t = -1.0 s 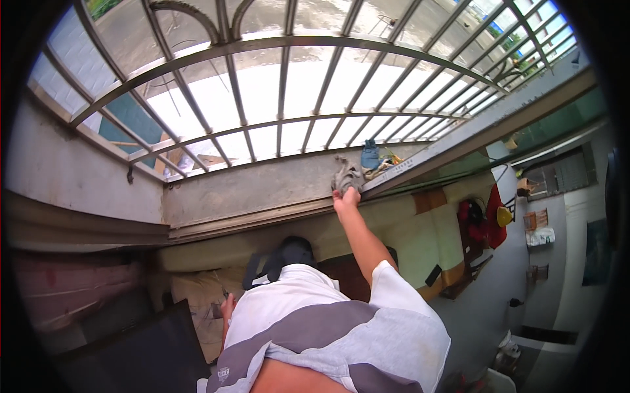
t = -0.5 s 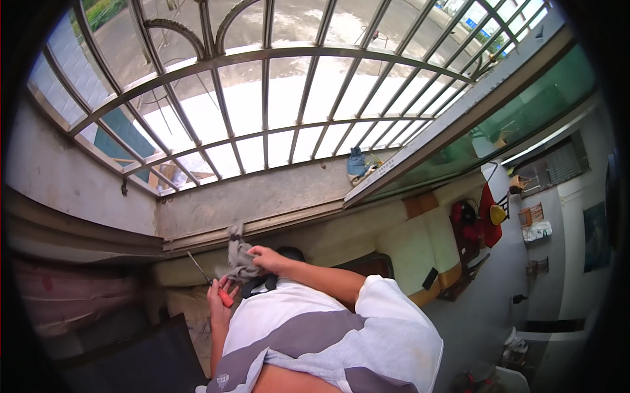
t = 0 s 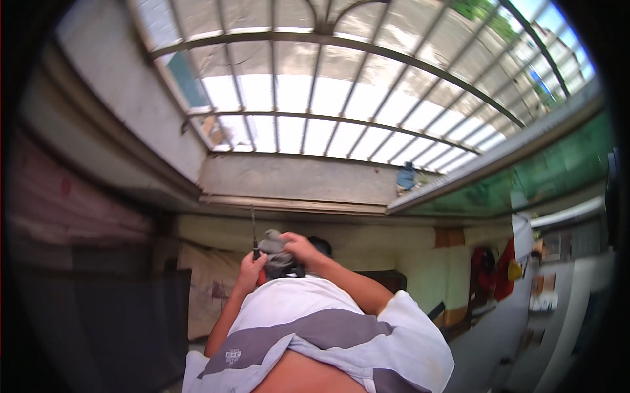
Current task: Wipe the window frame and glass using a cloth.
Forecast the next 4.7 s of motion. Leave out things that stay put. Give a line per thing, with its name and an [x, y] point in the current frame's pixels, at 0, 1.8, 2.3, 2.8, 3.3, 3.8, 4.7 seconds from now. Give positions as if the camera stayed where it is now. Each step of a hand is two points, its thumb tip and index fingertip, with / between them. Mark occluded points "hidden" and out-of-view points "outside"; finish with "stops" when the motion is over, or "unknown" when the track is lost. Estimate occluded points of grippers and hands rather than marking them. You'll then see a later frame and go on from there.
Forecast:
grey cloth: [277, 254] [313, 196] [321, 212] [344, 199] [271, 261] [280, 261] [274, 259]
red-handled screwdriver: [256, 250] [233, 291] [241, 264] [242, 281] [253, 250] [256, 259] [252, 254]
sliding glass window pane: [522, 179] [522, 179] [522, 179] [522, 179] [522, 179] [535, 171] [537, 164]
left hand: [263, 256]/[265, 256] [240, 289]/[241, 296] [247, 267]/[244, 272] [249, 285]/[246, 291] [264, 251]/[264, 254] [268, 267]/[265, 266] [264, 264]/[260, 262]
right hand: [286, 248]/[278, 239] [339, 197]/[339, 195] [336, 224]/[330, 216] [363, 194]/[359, 189] [278, 264]/[274, 252] [439, 198]/[453, 200] [423, 189]/[438, 192]

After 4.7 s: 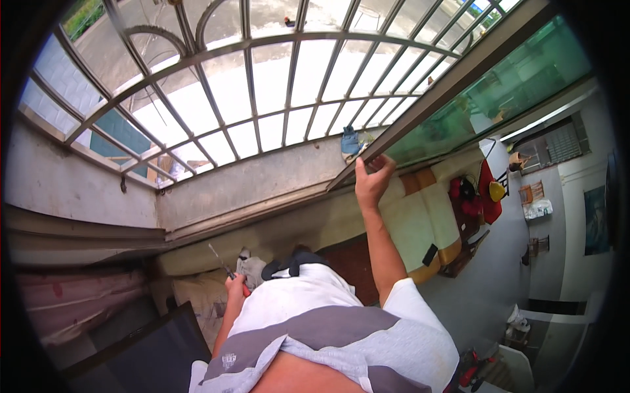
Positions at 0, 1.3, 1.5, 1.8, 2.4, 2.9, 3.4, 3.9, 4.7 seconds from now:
grey cloth: [251, 269] [266, 263] [271, 261] [272, 265] [286, 260] [319, 297] [339, 300] [348, 290] [368, 269]
red-handled screwdriver: [229, 273] [243, 259] [248, 258] [255, 260] [267, 273] [298, 301] [324, 312] [331, 302] [352, 279]
sliding glass window pane: [477, 103] [477, 94] [415, 75] [327, 47] [318, 119] stops
sliding glass window pane with latch: hidden [498, 112] [498, 112] [498, 112] [498, 112] [465, 91] [445, 82] [429, 93] [315, 84]
left hand: [244, 277]/[240, 277] [258, 267]/[253, 265] [261, 265]/[256, 265] [267, 264]/[263, 266] [279, 273]/[276, 276] [312, 298]/[308, 300] [333, 307]/[331, 309] [341, 298]/[338, 300] [363, 277]/[361, 278]
right hand: [360, 160]/[378, 158] [326, 176]/[342, 169] [307, 188]/[321, 176] [279, 213]/[286, 188] [361, 189]/[358, 186] [479, 122]/[477, 119] [462, 120]/[468, 115] [435, 134]/[442, 122] [491, 105]/[490, 110]

